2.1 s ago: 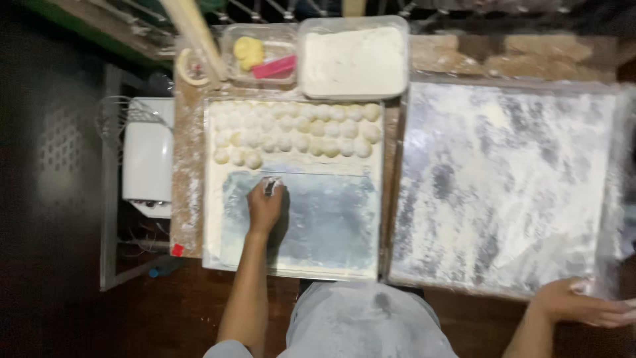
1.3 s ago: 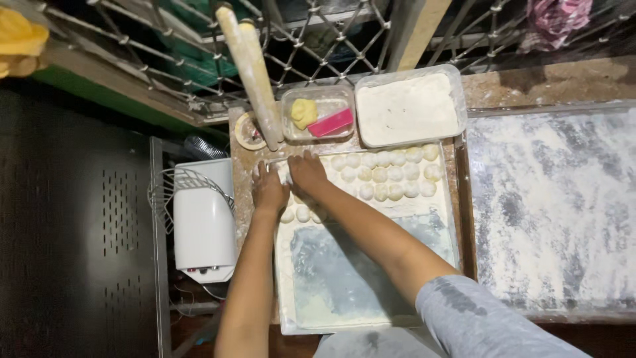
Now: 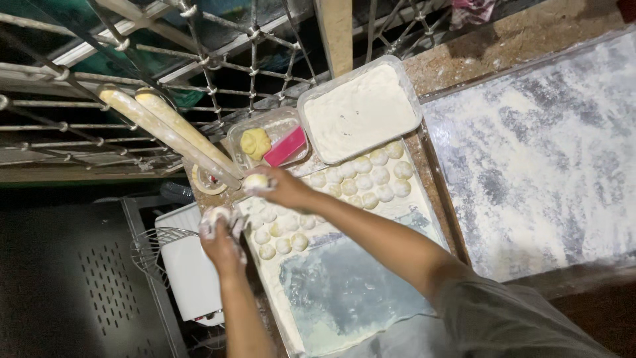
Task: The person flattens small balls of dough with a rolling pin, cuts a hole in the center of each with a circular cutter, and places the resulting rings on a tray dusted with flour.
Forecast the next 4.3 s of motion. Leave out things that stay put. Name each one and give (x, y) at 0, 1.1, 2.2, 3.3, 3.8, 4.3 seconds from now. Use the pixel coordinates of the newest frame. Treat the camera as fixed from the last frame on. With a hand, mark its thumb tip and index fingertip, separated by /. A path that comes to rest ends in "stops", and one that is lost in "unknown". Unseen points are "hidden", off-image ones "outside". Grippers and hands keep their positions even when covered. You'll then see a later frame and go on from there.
small dough piece: (219, 216) (336, 236) (344, 259) (344, 259) (351, 275) (351, 271)
small dough piece: (256, 183) (383, 228) (406, 259) stops
small dough piece: hidden hidden (297, 152) (320, 238) (324, 284) (322, 290)
left hand: (224, 211)/(212, 210) (346, 241)/(345, 234) (315, 149)/(299, 136) (326, 247)/(325, 229) (329, 305)/(319, 282) (191, 146)/(173, 142)
right hand: (252, 197)/(245, 179) (376, 235)/(371, 232) (373, 128)/(364, 115) (384, 277)/(376, 256) (359, 299)/(343, 283) (374, 305)/(369, 280)

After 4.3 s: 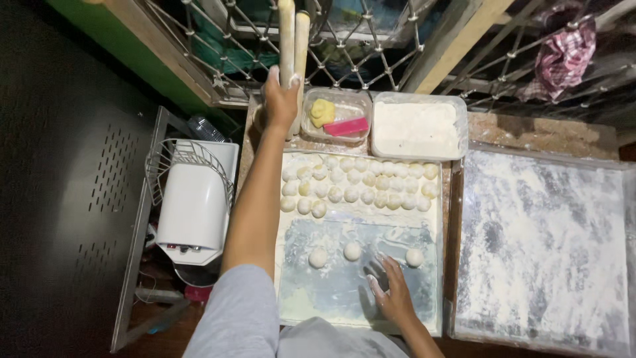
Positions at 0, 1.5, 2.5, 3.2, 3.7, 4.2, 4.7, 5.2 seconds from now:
wooden rolling pin: (286, 55) (476, 276) (488, 293) (500, 330) (362, 278) (370, 319) stops
beige ring cutter: hidden (269, 118) (267, 222) (287, 272) (291, 288) (294, 304) stops
small dough piece: (414, 258) (414, 258) (414, 258) (414, 258) (414, 258) (414, 258) (414, 262) (389, 261)
left hand: (296, 76)/(281, 67) (270, 109)/(259, 99) (277, 239)/(277, 229) (292, 288)/(299, 277) (320, 294)/(314, 264) (324, 269)/(330, 253) (348, 279)/(362, 258) (360, 264)/(369, 252)
right hand: (372, 279)/(376, 257) (438, 270)/(442, 257) (442, 285)/(444, 270) (443, 319)/(459, 304) (379, 309)/(376, 291) (350, 274)/(348, 254) (421, 276)/(409, 260) (389, 268)/(387, 253)

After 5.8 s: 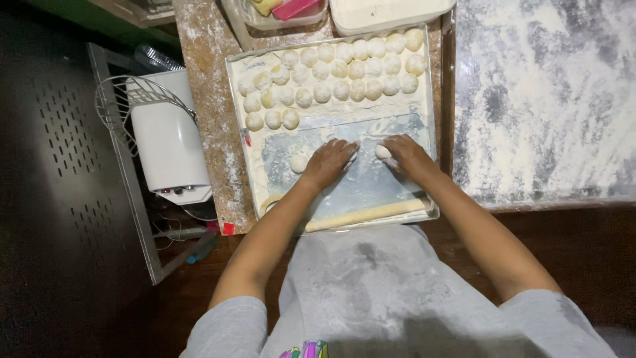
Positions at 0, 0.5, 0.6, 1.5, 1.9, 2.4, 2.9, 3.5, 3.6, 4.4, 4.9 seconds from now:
wooden rolling pin: (364, 215) (364, 215) (364, 215) (364, 215) (364, 215) (364, 215) (363, 211) (354, 153) (356, 152) stops
small dough piece: (299, 162) (302, 167) (311, 166) hidden hidden (316, 162) (316, 159) hidden hidden hidden hidden
left hand: (347, 162)/(356, 146) (309, 173)/(311, 155) (316, 173)/(320, 154) (346, 175)/(354, 145) (353, 161)/(361, 145) (324, 178)/(323, 145) (317, 170)/(319, 144) (315, 148)/(310, 148) (318, 149)/(313, 145) (351, 168)/(325, 137) (354, 158)/(324, 123)
right hand: (388, 162)/(385, 145) (393, 163)/(388, 145) (396, 159)/(389, 143) (397, 160)/(390, 143) (399, 159)/(392, 142) (396, 169)/(407, 135) (403, 215)/(402, 197) (392, 137)/(403, 142) (394, 136)/(402, 132) (389, 137)/(400, 118) (384, 138)/(407, 108)

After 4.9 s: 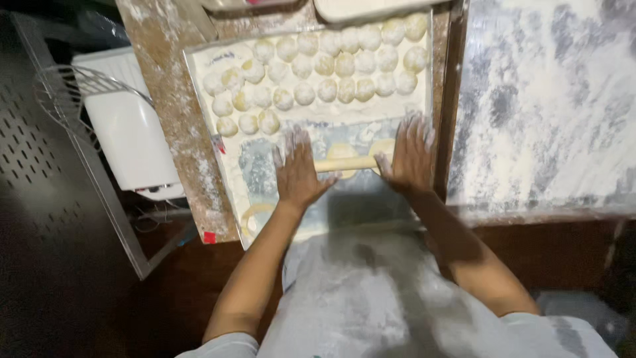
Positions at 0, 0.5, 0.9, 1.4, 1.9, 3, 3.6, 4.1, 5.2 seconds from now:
wooden rolling pin: (350, 163) (355, 144) (354, 143) (357, 180) (357, 226) stops
small dough piece: (342, 159) (342, 159) (342, 159) (342, 159) (342, 159) (342, 159) (342, 159) (342, 159) (327, 155)
small dough piece: (383, 153) (383, 153) (383, 153) (383, 153) (385, 162) (389, 161) outside (403, 122) (388, 158)
small dough piece: hidden hidden (302, 169) (302, 169) (303, 172) outside outside (293, 148) (284, 175)
left hand: (341, 177)/(308, 134) (338, 143)/(300, 93) (340, 134)/(298, 89) (341, 223)/(317, 178) (303, 182)/(300, 155) outside outside (295, 151)/(294, 137) (283, 181)/(275, 165)
right hand: (376, 154)/(403, 120) (380, 112)/(412, 80) (385, 104)/(418, 73) (383, 192)/(401, 165) (389, 172)/(395, 157) (393, 172)/(394, 166) outside (400, 124)/(403, 107) (327, 161)/(332, 161)

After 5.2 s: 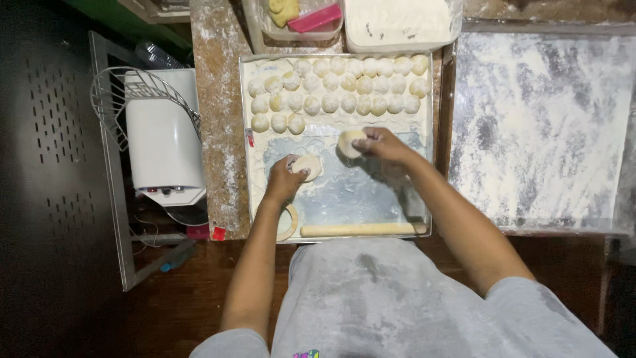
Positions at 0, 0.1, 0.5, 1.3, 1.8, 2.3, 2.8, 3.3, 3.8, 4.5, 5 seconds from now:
wooden rolling pin: (363, 230) (363, 230) (363, 230) (363, 230) (363, 230) (363, 230) (363, 230) (363, 230) (363, 214) (356, 179) (358, 166)
small dough piece: (352, 143) (363, 97) (396, 14) (356, 168) stops
left hand: (306, 171)/(300, 159) (307, 170)/(299, 158) (306, 165)/(299, 159) (318, 180)/(320, 159) (350, 190)/(361, 170) (351, 192)/(362, 174) (316, 184)/(315, 167) (319, 193)/(317, 172) (321, 228)/(326, 212) (342, 205)/(320, 166) (350, 169)/(321, 133)
right hand: (353, 144)/(356, 147) (367, 99)/(367, 96) (392, 13)/(401, 8) (352, 187)/(348, 165) (400, 194)/(399, 165) (387, 190)/(385, 168) (393, 185)/(390, 173) (397, 193)/(390, 182) (405, 224)/(403, 210) (371, 202)/(392, 168) (372, 164)/(402, 134)

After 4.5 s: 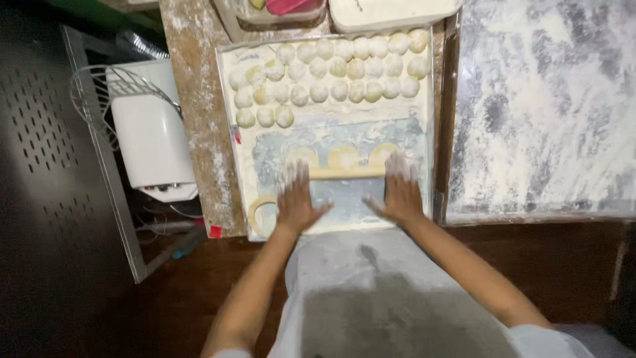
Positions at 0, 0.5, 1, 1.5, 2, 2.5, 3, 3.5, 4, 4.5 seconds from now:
wooden rolling pin: (348, 172) (350, 158) (355, 179) (359, 226) (359, 226) (359, 226) (359, 226) (358, 227) (350, 175) (351, 165)
small dough piece: (302, 160) (302, 160) (302, 160) (308, 165) (302, 167) (304, 170) (297, 175) stops
left hand: (333, 203)/(307, 162) (341, 163)/(308, 125) (349, 224)/(320, 178) (306, 170)/(308, 147) (300, 169)/(298, 162) (300, 166)/(295, 160) (340, 183)/(350, 174) (320, 239)/(322, 225) (331, 215)/(316, 177) (337, 182)/(310, 141)
right hand: (363, 198)/(386, 160) (363, 157)/(396, 122) (374, 208)/(395, 171) (386, 163)/(389, 146) (372, 161)/(371, 144) (349, 167)/(351, 150) (396, 167)/(395, 152) (396, 232)/(396, 221) (376, 202)/(388, 169) (371, 174)/(387, 141)

